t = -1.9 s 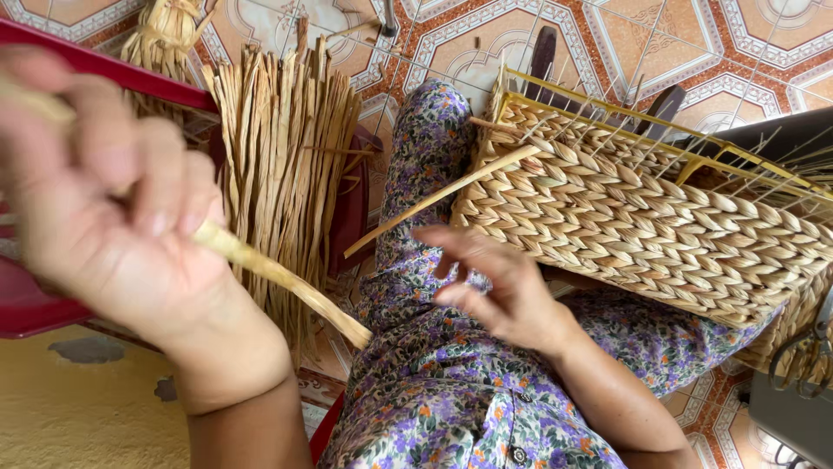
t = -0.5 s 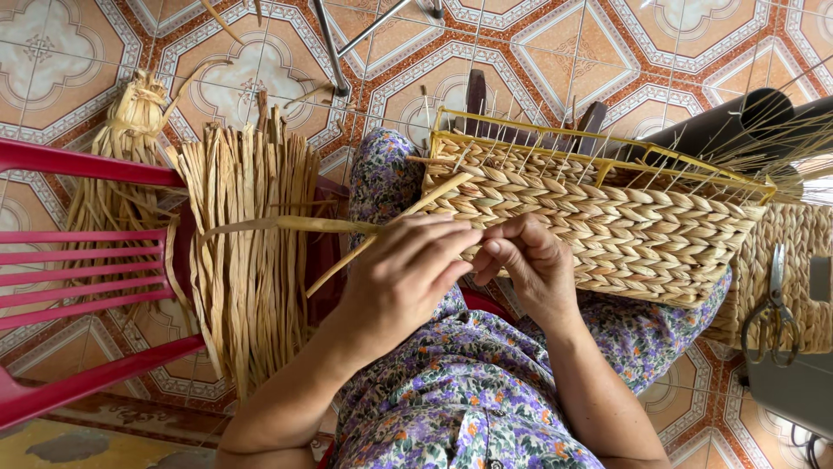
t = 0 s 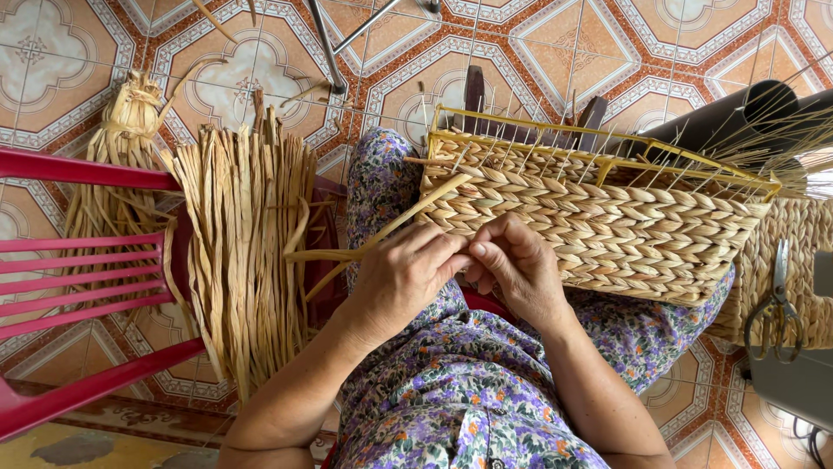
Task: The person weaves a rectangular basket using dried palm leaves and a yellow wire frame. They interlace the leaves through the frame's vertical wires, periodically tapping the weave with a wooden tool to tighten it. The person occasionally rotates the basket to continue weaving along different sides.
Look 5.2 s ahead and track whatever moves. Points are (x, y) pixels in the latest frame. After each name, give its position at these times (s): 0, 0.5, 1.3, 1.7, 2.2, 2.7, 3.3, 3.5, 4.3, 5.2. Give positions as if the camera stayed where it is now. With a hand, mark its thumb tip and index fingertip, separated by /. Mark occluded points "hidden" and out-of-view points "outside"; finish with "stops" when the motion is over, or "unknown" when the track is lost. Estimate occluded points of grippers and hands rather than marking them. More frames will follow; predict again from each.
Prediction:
woven basket with yellow wire frame: (592, 215) (592, 215) (583, 207) (581, 203) (575, 198) (581, 200) (579, 200) (581, 200) (575, 196) (573, 196)
long kinked dried leaf strand: (364, 254) (317, 199) (345, 189) (337, 187) (317, 158) (342, 210) (385, 213) (391, 221) (386, 236) (386, 194)
short pale dried leaf strand: (388, 228) (388, 228) (440, 182) (449, 173) (416, 153) (421, 91) (469, 95) (467, 109) (392, 142) (342, 150)
left hand: (466, 264)/(459, 242) (375, 174)/(374, 160) (458, 177)/(452, 163) (455, 199)/(446, 159) (421, 156)/(413, 151) (432, 181)/(422, 171) (429, 150)/(440, 148) (425, 150)/(433, 150) (370, 154)/(373, 143) (416, 163)/(413, 156)
right hand: (482, 243)/(478, 247) (511, 179)/(501, 167) (477, 185)/(484, 183) (474, 142)/(478, 141) (445, 167)/(447, 153) (453, 154)/(462, 142) (448, 172)/(443, 154) (447, 167)/(438, 150) (519, 170)/(523, 165) (450, 156)/(446, 146)

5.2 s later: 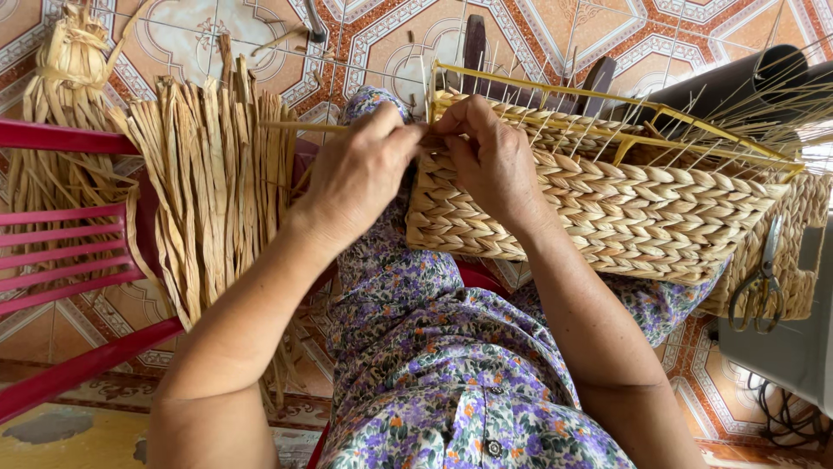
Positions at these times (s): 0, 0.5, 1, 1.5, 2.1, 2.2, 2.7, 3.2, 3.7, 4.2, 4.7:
woven basket with yellow wire frame: (592, 185) (608, 186) (537, 205) (621, 265) (615, 252) (607, 251) (602, 247) (617, 256) (605, 242) (616, 250) (614, 246)
long kinked dried leaf strand: (380, 172) (379, 150) (546, 124) (523, 315) (532, 308) (550, 297) (563, 235) (565, 172) (473, 223) (503, 265) hidden
short pale dried leaf strand: (332, 128) (402, 153) (505, 190) (608, 360) (611, 378) (603, 372) (598, 372) (599, 373) (609, 376) (688, 248) hidden
left hand: (416, 141)/(412, 132) (429, 137)/(419, 143) (421, 92)/(422, 74) (514, 283)/(501, 207) (602, 373)/(581, 342) (649, 405)/(633, 375) (654, 319)/(654, 305) (692, 354)/(721, 328) (713, 410)/(723, 319) (722, 270)/(743, 290) (709, 341)/(722, 328)
right hand: (454, 133)/(450, 122) (431, 125)/(449, 121) (696, 222)/(730, 232) (732, 317)/(750, 306) (714, 326)/(740, 316) (715, 321)/(740, 314) (725, 314)/(744, 314) (718, 308)/(732, 304) (745, 308)/(760, 305) (710, 305)/(735, 302) (716, 294)/(731, 289)

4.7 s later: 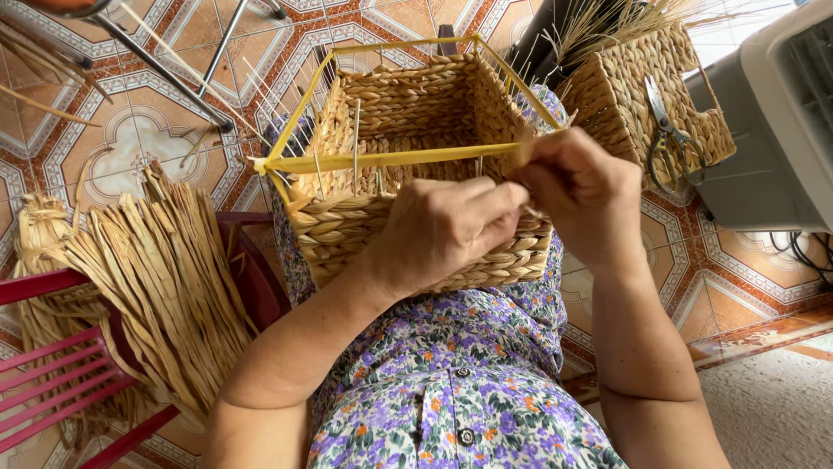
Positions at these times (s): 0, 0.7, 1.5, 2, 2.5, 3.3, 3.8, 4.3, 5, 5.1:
woven basket with yellow wire frame: (414, 167) (413, 167) (469, 154) (465, 144) (466, 140) (417, 166) (417, 166) (413, 162) stops
long flat dried leaf strand: hidden hidden hidden hidden (144, 275) (312, 292) (328, 226) (326, 249) (278, 241) (301, 254)
short pale dried leaf strand: hidden hidden (433, 188) (433, 188) (433, 188) (433, 188) (433, 188) (395, 180) (384, 173) (383, 167)
left hand: (517, 204)/(516, 187) (456, 226)/(480, 183) (151, 323)/(151, 306) (195, 274)/(186, 274) (152, 282)/(151, 281) (355, 313)/(365, 273) (484, 262)/(493, 215) (503, 202)/(498, 179) (492, 195)/(486, 177) (484, 210)/(484, 168)
right hand: (525, 163)/(526, 152) (534, 172)/(536, 159) (644, 188)/(634, 191) (655, 203)/(643, 204) (657, 201)/(640, 200) (504, 289)/(521, 249) (510, 249)/(524, 235) (522, 187)/(536, 188) (520, 185)/(526, 182) (516, 162)/(529, 156)

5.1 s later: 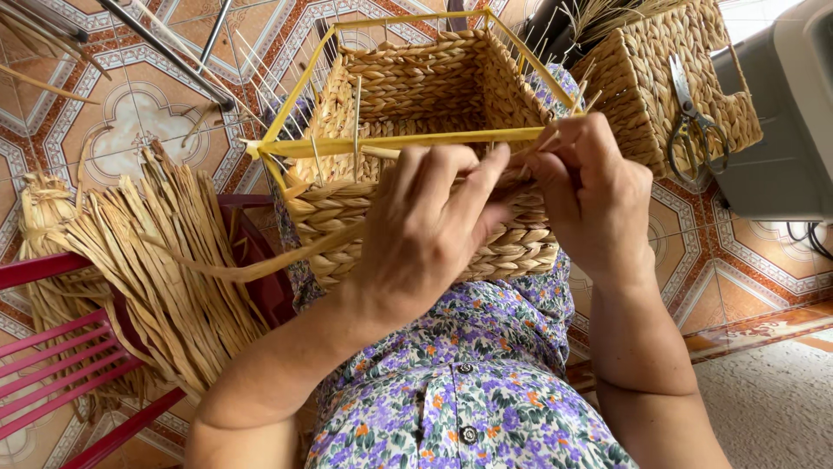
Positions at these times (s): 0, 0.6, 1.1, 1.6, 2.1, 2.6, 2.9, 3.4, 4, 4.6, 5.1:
woven basket with yellow wire frame: (420, 150) (414, 162) (422, 165) (423, 155) (418, 160) (412, 142) (409, 140) (408, 147) (410, 160) (406, 170) (396, 182)
long kinked dried leaf strand: hidden (452, 183) (396, 96) (420, 255) (450, 275) (512, 260) (573, 278) (471, 198) (432, 206) (290, 260) (609, 241)
long flat dried leaf strand: (306, 251) (309, 296) (311, 332) (223, 78) hidden hidden hidden (457, 224) (429, 259) (385, 314) (316, 391)
short pale dried leaf strand: (391, 155) hidden hidden (441, 207) hidden hidden hidden hidden hidden (432, 216) (441, 204)
left hand: (499, 204)/(501, 159) (458, 205)/(443, 178) (469, 210)/(468, 201) (352, 223)/(305, 177) (499, 177)/(492, 160) (497, 176)/(508, 143) (497, 188)/(506, 156) (465, 200)/(448, 172) (415, 228)/(392, 235) (146, 296)/(188, 311) (456, 244)/(437, 202)
right hand: (535, 152)/(550, 146) (495, 194)/(501, 170) (514, 168)/(528, 157) (526, 191)/(510, 156) (572, 112)/(547, 99) (476, 144)/(475, 144) (479, 150)/(450, 141) (468, 70)/(470, 64) (519, 60)/(506, 35) (496, 184)/(501, 159) (547, 195)/(546, 190)

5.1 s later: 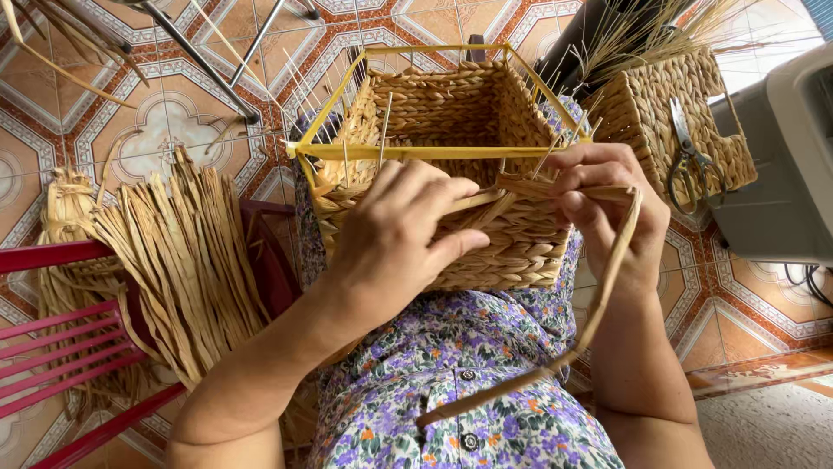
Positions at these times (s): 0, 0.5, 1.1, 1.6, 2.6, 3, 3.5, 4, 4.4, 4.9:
woven basket with yellow wire frame: (440, 167) (439, 167) (437, 164) (441, 160) (443, 154) (439, 156) (444, 151) (441, 151) (446, 148) (449, 159)
long kinked dried leaf strand: (618, 254) (547, 270) (617, 249) (614, 263) (540, 305) (597, 252) (483, 317) (477, 319) (490, 317) (513, 330)
long flat dried leaf strand: (351, 345) hidden hidden (314, 222) (340, 197) (348, 201) (340, 200) (336, 206) (332, 192) (339, 192)
short pale dried leaf strand: (469, 202) (508, 188) (553, 171) (529, 187) (485, 217) (518, 228) hidden hidden hidden hidden
left hand: (486, 228)/(474, 187) (496, 203)/(481, 186) (487, 223)/(473, 193) (478, 151)/(466, 144) (502, 175)/(504, 165) (519, 180)/(514, 141) (507, 175)/(510, 163) (517, 189)/(504, 165) (520, 189)/(515, 164) (512, 190)/(515, 175)
right hand: (569, 191)/(568, 188) (496, 198)/(501, 175) (530, 184)/(528, 175) (539, 200)/(550, 191) (549, 145)/(498, 134) (550, 136)/(530, 136) (557, 174)/(540, 134) (558, 175)/(551, 152) (566, 170)/(572, 147) (512, 136)/(548, 120)

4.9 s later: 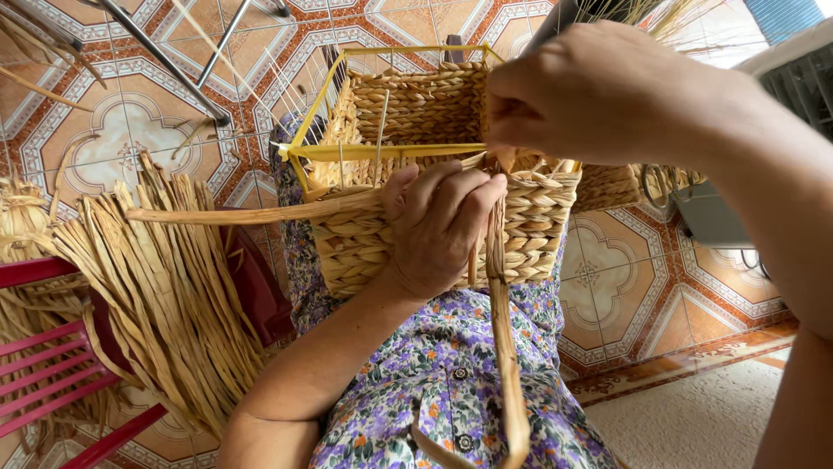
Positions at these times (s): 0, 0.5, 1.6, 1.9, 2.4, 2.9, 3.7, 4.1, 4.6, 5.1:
long kinked dried leaf strand: (505, 339) (410, 346) (456, 342) (461, 331) (498, 341) (487, 341) (577, 341) (592, 264) (660, 197) (686, 305)
long flat dried leaf strand: (319, 208) (348, 203) (558, 213) (604, 239) (641, 272) (686, 335) (604, 349) (515, 275) (525, 281) (524, 291)
short pale dried leaf strand: hidden hidden hidden hidden (477, 240) (472, 220) (492, 237) (527, 219) (581, 193) (562, 195)
left hand: (496, 198)/(500, 183) (500, 192)/(491, 180) (500, 198)/(490, 170) (497, 197)/(490, 165) (503, 205)/(489, 172) (495, 200)/(491, 169) (491, 195)/(506, 188) (494, 173)/(498, 175) (517, 168)/(519, 160) (528, 196)/(544, 172)
right hand: (495, 144)/(530, 127) (571, 233)/(587, 199) (629, 289)/(620, 266) (657, 301)/(648, 283) (673, 300)/(674, 288) (673, 370)/(661, 352) (564, 267)/(566, 236) (533, 217)/(539, 191) (613, 238)/(643, 198) (541, 200)/(572, 179)

